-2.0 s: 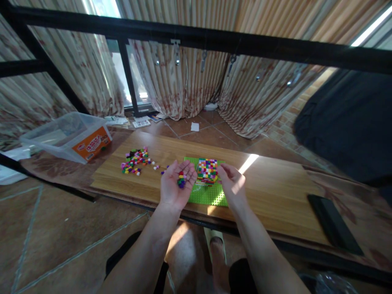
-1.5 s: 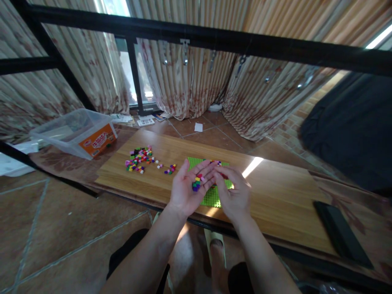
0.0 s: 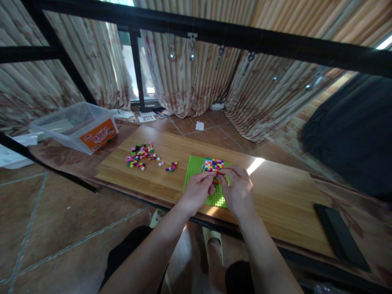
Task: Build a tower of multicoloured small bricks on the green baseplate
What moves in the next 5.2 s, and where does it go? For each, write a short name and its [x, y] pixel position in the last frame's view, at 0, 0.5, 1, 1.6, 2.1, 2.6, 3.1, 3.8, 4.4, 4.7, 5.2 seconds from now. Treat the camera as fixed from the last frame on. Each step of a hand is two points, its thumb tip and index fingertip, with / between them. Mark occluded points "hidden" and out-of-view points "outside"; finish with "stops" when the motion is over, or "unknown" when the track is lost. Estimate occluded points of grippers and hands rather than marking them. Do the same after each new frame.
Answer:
left hand: [214, 176]/[220, 174] [215, 177]/[221, 175] [215, 177]/[221, 177] [212, 175]/[217, 174] [191, 159]/[208, 160] [191, 157]/[212, 160] [203, 171]/[208, 171] [212, 176]/[218, 174] [213, 177]/[219, 175] [213, 176]/[218, 174] [185, 156]/[203, 158]
right hand: [222, 175]/[217, 174] [225, 171]/[223, 169] [219, 169]/[222, 166] [219, 170]/[221, 165] [231, 170]/[228, 165] [209, 178]/[204, 175] [223, 171]/[223, 170] [225, 169]/[224, 167] [218, 170]/[222, 163] [218, 170]/[222, 163] [221, 172]/[218, 167]

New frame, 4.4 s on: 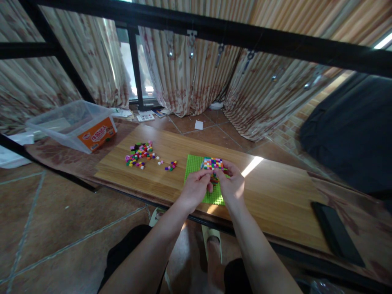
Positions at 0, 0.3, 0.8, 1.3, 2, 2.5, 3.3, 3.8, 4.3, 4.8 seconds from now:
small yellow brick: hidden hidden [198, 176] [201, 176] [217, 172] hidden hidden hidden hidden hidden
left hand: [212, 175]/[218, 173] [212, 175]/[217, 173] [185, 155]/[203, 157] [185, 155]/[207, 155] [203, 170]/[208, 170] [209, 174]/[215, 173] [209, 174]/[215, 172] [209, 175]/[215, 172] [185, 157]/[199, 158] [182, 154]/[203, 155]
right hand: [218, 168]/[222, 162] [217, 168]/[221, 162] [221, 171]/[218, 166] [203, 180]/[198, 173] [221, 171]/[219, 168] [214, 173]/[212, 171] [217, 169]/[225, 161] [216, 169]/[223, 160] [229, 167]/[229, 162] [200, 182]/[196, 177]

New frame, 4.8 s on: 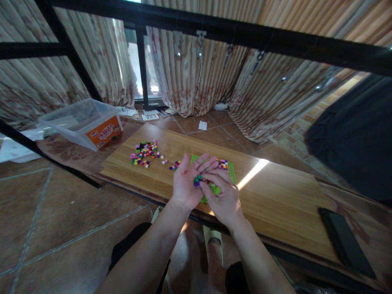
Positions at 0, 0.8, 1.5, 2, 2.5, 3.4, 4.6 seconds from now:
small green brick: hidden hidden hidden hidden hidden [194, 180] [213, 170]
left hand: [187, 154]/[209, 156] [199, 166]/[204, 167] [214, 175]/[220, 174] [213, 176]/[218, 173] [214, 177]/[219, 173] [187, 157]/[203, 160] [201, 169]/[205, 171]
right hand: [204, 183]/[201, 178] [223, 172]/[220, 171] [218, 173]/[215, 172] [223, 171]/[220, 168] [218, 169]/[226, 160] [229, 169]/[228, 163] [218, 172]/[215, 168]

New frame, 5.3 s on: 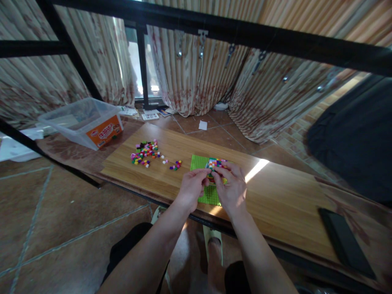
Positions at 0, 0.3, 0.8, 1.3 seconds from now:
right hand: [215, 173]/[213, 168] [223, 170]/[222, 165] [218, 168]/[225, 159] [216, 169]/[223, 159]

